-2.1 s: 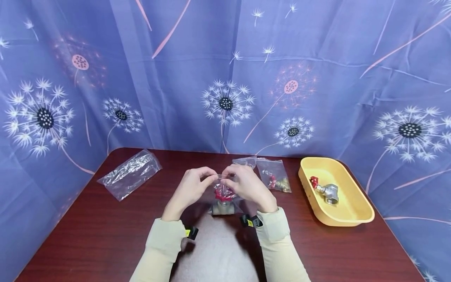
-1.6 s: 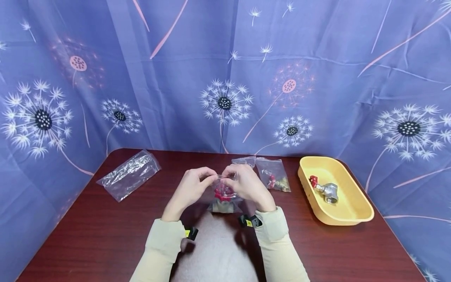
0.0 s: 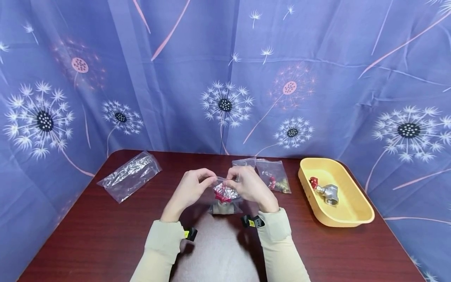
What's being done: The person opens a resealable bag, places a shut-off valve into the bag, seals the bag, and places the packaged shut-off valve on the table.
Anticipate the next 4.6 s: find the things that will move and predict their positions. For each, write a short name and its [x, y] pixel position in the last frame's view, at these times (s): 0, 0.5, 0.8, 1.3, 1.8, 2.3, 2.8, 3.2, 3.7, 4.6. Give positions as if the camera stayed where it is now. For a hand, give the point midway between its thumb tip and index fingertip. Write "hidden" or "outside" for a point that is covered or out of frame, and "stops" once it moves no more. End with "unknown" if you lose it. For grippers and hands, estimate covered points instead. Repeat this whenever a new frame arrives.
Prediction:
right hand: [228, 184] [230, 187] [231, 186] [231, 185] [232, 184] [236, 185] [235, 186] [235, 185] [237, 185] [239, 184]

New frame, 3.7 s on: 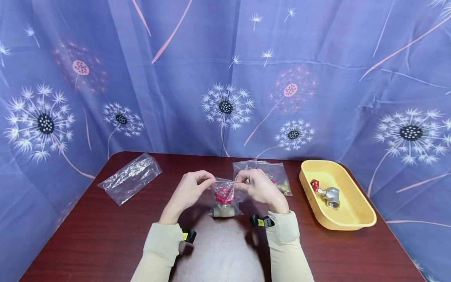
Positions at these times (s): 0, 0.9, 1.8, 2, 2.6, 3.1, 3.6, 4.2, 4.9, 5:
left hand: [217, 181] [217, 181] [216, 181] [216, 181] [216, 181] [216, 181] [216, 181] [216, 179] [222, 188] [222, 185]
right hand: [237, 187] [240, 187] [243, 187] [243, 187] [246, 186] [246, 188] [248, 184] [239, 187] [230, 191] [230, 188]

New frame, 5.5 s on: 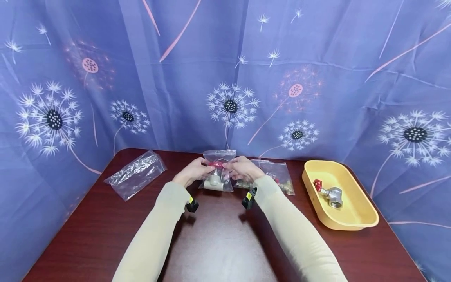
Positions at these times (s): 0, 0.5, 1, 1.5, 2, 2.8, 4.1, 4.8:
clear resealable plastic bag: [135, 175] [135, 175] [135, 175] [135, 175] [135, 175] [142, 172] [164, 184] [192, 187]
left hand: [216, 168] [220, 169] [217, 169] [215, 169] [201, 164] [148, 157] [160, 173] [187, 174]
right hand: [225, 167] [227, 167] [230, 166] [234, 163] [235, 162] [224, 161] [208, 166] [213, 166]

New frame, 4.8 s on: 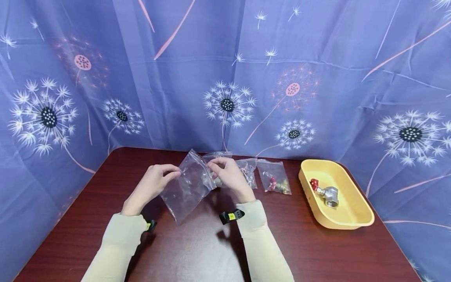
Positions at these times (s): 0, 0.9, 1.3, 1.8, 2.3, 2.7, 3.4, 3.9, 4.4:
clear resealable plastic bag: [187, 186] [202, 188] [207, 190] [207, 189] [208, 189] [208, 190] [207, 187] [204, 187] [202, 187]
left hand: [183, 174] [205, 168] [225, 175] [211, 178] [202, 181] [210, 182] stops
right hand: [209, 165] [222, 173] [223, 173] [229, 175] [232, 177] [231, 177] [243, 172] [297, 172] [322, 174]

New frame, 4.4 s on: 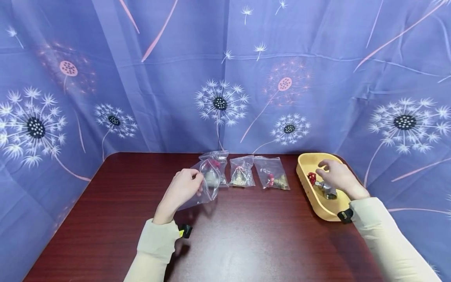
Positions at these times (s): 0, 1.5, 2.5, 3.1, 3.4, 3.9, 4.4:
silver shut-off valve with red handwheel: [323, 186] [323, 185] [333, 182] [324, 168] [304, 166] [269, 172] [250, 173]
right hand: [319, 168] [331, 181] [343, 177] [338, 163] [317, 161] [281, 164] [262, 164]

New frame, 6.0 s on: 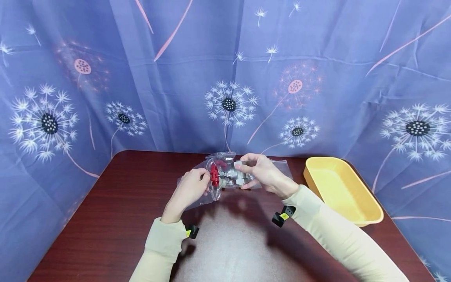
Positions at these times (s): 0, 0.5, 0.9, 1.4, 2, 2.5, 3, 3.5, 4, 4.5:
clear resealable plastic bag: [199, 189] [200, 190] [200, 193] [205, 194] [205, 192] [204, 193] [206, 191] [208, 194] [223, 183] [225, 189]
silver shut-off valve with red handwheel: [230, 176] [229, 175] [220, 182] [215, 190] [204, 198] [202, 198] [201, 198] [205, 201] [224, 191] [225, 196]
left hand: [211, 179] [211, 178] [219, 180] [217, 179] [208, 173] [207, 171] [205, 166] [208, 170] [206, 168] [208, 173]
right hand: [238, 165] [236, 168] [222, 177] [215, 179] [219, 177] [215, 192] [222, 189] [225, 185] [248, 171] [248, 173]

